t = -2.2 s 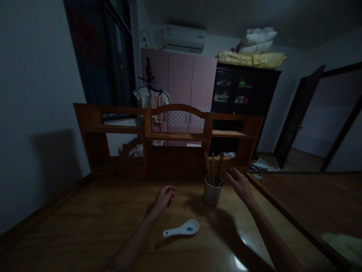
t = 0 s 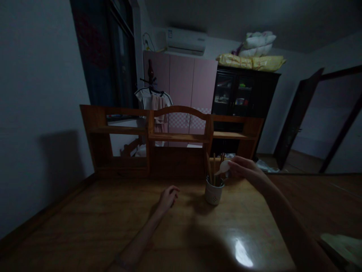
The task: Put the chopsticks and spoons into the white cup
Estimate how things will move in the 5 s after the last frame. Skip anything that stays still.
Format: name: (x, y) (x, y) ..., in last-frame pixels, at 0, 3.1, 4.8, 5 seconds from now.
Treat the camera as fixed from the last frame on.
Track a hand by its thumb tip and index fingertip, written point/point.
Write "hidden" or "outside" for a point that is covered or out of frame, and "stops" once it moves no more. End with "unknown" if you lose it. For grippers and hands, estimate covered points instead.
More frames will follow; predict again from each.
white ceramic spoon with blue pattern: (223, 168) (219, 183) (204, 192) (203, 193)
white cup: (213, 192) (213, 192) (202, 191) (200, 191)
bunch of wooden chopsticks and metal spoons: (214, 168) (214, 168) (198, 173) (197, 174)
left hand: (176, 192)/(179, 191) (177, 190)/(179, 193) (200, 198)/(191, 180) (199, 198)/(191, 180)
right hand: (231, 163)/(228, 165) (260, 186)/(263, 173) (199, 200)/(203, 181) (199, 201)/(202, 182)

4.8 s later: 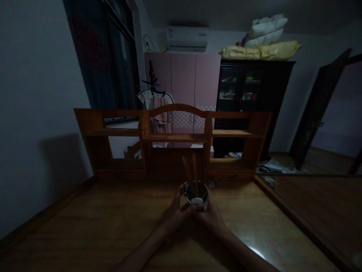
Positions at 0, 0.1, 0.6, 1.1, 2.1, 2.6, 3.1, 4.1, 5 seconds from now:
white ceramic spoon with blue pattern: (197, 201) (195, 202) (193, 206) (191, 207) (187, 202) (185, 199) (183, 201) hidden hidden
white cup: (197, 198) (195, 198) (193, 201) (194, 200) (195, 197) (194, 198) (194, 199) (196, 204) (194, 210)
bunch of wooden chopsticks and metal spoons: (193, 177) (192, 178) (189, 180) (176, 194) (171, 191) (169, 190) (169, 192) (190, 234) (196, 245)
left hand: (193, 207)/(185, 184) (193, 206)/(185, 184) (196, 214)/(189, 187) (194, 212)/(194, 197) unknown
right hand: (192, 209)/(198, 187) (192, 210)/(196, 188) (192, 213)/(196, 190) (192, 212)/(196, 189) (197, 206)/(199, 185) (195, 211)/(198, 185) (194, 211)/(196, 186) (195, 207)/(194, 191) (194, 213)/(190, 194)

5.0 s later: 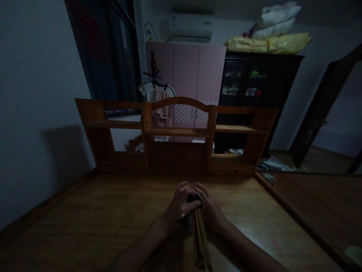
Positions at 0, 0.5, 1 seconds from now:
white cup: (197, 202) (198, 202) (207, 203)
bunch of wooden chopsticks and metal spoons: (199, 234) (189, 232) (222, 187)
left hand: (197, 203)/(198, 198) (194, 204)/(195, 206) (216, 194)/(216, 194)

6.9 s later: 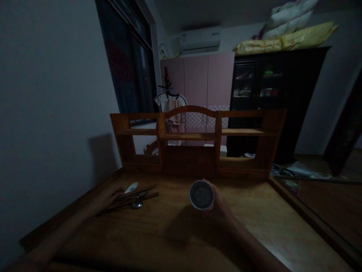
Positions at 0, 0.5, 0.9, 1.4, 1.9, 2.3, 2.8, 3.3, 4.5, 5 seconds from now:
right hand: (201, 208)/(205, 182) (202, 207)/(205, 182) (202, 208)/(205, 182) (200, 209)/(206, 184) (202, 207)/(206, 183) (204, 204)/(206, 183) (203, 203)/(208, 181) (204, 202)/(208, 181) (214, 189)/(210, 180) (215, 189)/(211, 180)

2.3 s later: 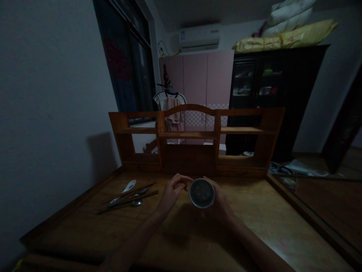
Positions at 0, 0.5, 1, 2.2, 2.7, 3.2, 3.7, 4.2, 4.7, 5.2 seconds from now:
white cup: (202, 193) (203, 191) (203, 191) hidden hidden hidden (144, 171) stops
right hand: (203, 201)/(205, 180) (202, 200)/(207, 179) (203, 199)/(207, 178) (213, 187)/(209, 178) (214, 187)/(210, 178) (220, 182)/(218, 172) (224, 180)/(226, 168) (213, 186)/(212, 173) (212, 190)/(208, 178) (211, 191)/(207, 179)

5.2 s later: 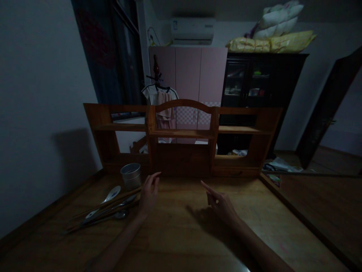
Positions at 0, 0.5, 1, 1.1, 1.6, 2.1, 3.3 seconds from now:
left hand: (158, 179)/(161, 173) (158, 180)/(159, 174) (159, 180)/(160, 175) (159, 180)/(161, 175) (160, 180)/(161, 175) (162, 181)/(163, 175) (164, 183)/(167, 178)

